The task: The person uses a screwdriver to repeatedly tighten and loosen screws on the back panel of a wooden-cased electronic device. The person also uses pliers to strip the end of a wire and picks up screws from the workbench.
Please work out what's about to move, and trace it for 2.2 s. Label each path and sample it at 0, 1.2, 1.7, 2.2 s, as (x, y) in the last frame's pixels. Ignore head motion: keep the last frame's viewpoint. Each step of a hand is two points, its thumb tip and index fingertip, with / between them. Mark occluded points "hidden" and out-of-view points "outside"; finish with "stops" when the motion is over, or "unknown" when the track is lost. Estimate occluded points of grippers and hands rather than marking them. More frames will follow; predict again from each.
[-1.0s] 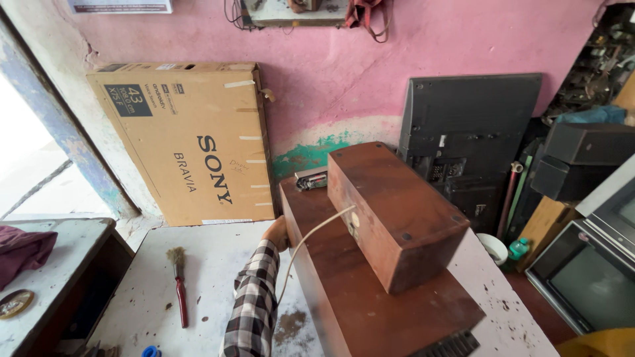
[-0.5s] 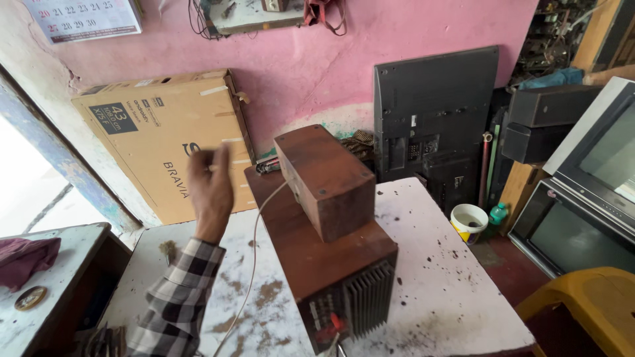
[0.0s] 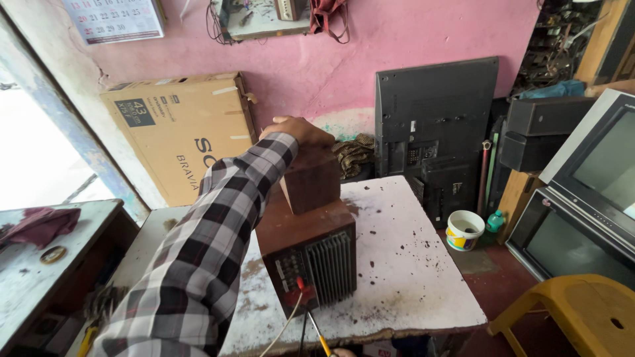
small wooden speaker: (309, 171) (162, 178) (193, 204) (199, 201)
yellow-handled screwdriver: (321, 337) (339, 341) hidden hidden
left hand: (333, 151)/(308, 131) (160, 194)/(124, 159) (204, 213)/(166, 196) (209, 220)/(161, 198)
right hand: (334, 340)/(332, 340) outside/(348, 356) unknown

